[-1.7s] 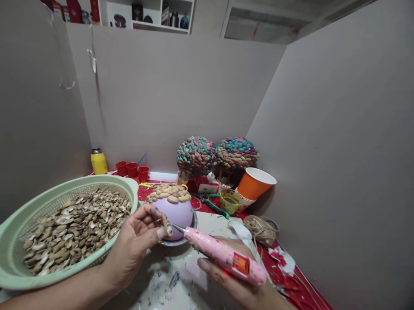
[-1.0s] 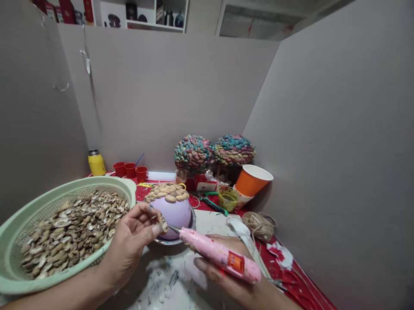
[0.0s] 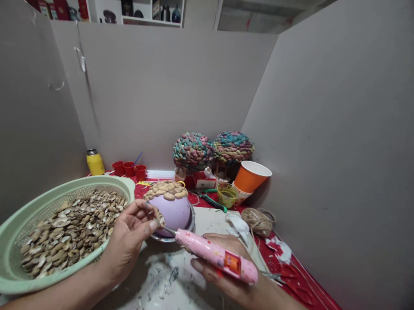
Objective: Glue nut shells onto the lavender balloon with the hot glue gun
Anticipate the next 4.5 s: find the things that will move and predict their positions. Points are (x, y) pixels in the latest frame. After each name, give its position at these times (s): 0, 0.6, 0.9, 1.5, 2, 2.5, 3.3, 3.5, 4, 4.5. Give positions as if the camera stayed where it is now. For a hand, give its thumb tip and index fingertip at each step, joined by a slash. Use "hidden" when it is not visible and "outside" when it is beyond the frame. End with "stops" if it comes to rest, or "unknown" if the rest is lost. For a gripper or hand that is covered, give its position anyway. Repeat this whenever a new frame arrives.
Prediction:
tan nut shell: (160, 219) (161, 220) (162, 220) (162, 223) (164, 227) stops
left hand: (160, 220)/(151, 211) (160, 220)/(153, 212) (161, 220)/(153, 212) (164, 225)/(155, 217) (166, 229)/(158, 219) stops

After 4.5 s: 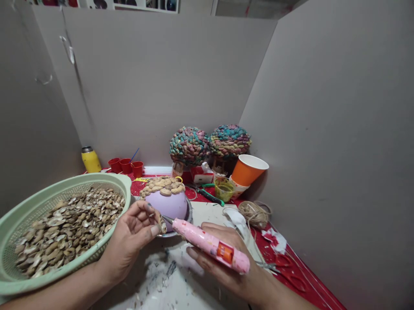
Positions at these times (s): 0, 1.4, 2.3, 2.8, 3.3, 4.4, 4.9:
pink hot glue gun: (210, 245) (209, 250) (206, 253) (205, 252) (198, 262) (177, 268) (177, 268)
tan nut shell: (161, 224) (159, 219) (157, 214) (154, 211) (148, 222) hidden hidden
left hand: (160, 226)/(152, 215) (159, 222)/(151, 212) (156, 215)/(147, 207) (155, 214)/(146, 206) (142, 223)/(133, 210) (150, 196)/(154, 201) (152, 196)/(156, 199)
right hand: (192, 248)/(212, 262) (192, 253)/(207, 266) (191, 257)/(205, 268) (191, 255)/(204, 267) (195, 272)/(208, 274) (173, 189)/(166, 179) (172, 190)/(163, 184)

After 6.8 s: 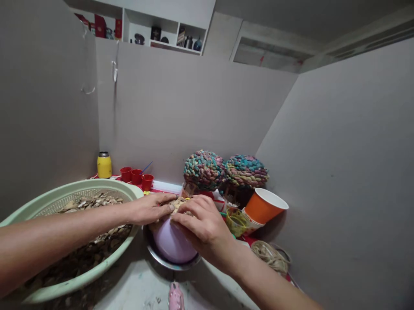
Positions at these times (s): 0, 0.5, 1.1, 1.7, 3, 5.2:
lavender balloon partly covered with nut shells: (175, 232) (173, 234) (173, 233) (173, 232) (183, 240) (183, 240)
left hand: (175, 207)/(182, 199) (177, 210)/(184, 201) (176, 210)/(183, 202) (176, 208)/(180, 200) (180, 232)/(192, 217) (158, 274)/(175, 274)
right hand: (180, 221)/(171, 221) (177, 225)/(172, 226) (181, 226)/(174, 224) (186, 238)/(180, 229) outside/(207, 298) outside/(274, 304)

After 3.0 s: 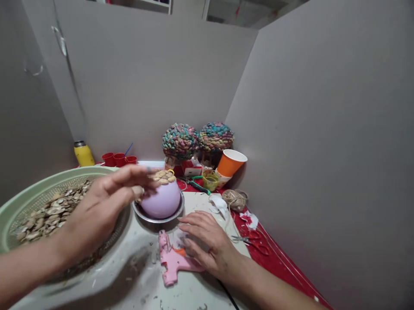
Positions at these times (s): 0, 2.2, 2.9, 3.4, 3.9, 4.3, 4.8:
pink hot glue gun: (173, 259) (252, 220) (197, 178) (204, 181) (201, 198) (176, 217) (174, 219)
left hand: (144, 188)/(155, 177) (147, 229)/(160, 225) (153, 240)/(166, 231) (158, 246)/(164, 242) unknown
right hand: (188, 240)/(179, 230) (234, 232)/(221, 221) (184, 177)/(180, 180) (188, 181)/(185, 186) (182, 203)/(177, 212) (161, 227)/(160, 229) (159, 227)/(152, 230)

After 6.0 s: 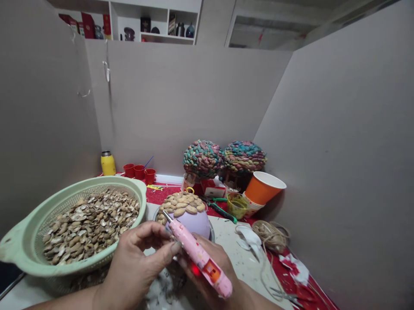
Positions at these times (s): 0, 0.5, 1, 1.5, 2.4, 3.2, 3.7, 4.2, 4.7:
pink hot glue gun: (197, 256) (208, 252) (222, 248) (222, 259) (202, 270) (213, 247) (218, 248) (210, 263) (213, 237)
left hand: (178, 244)/(173, 246) (174, 233)/(168, 229) (169, 240)/(174, 265) outside/(156, 301) (178, 281)/(170, 296) (178, 257)/(172, 278) (177, 249)/(170, 271) (182, 251)/(175, 269) (185, 294)/(177, 309)

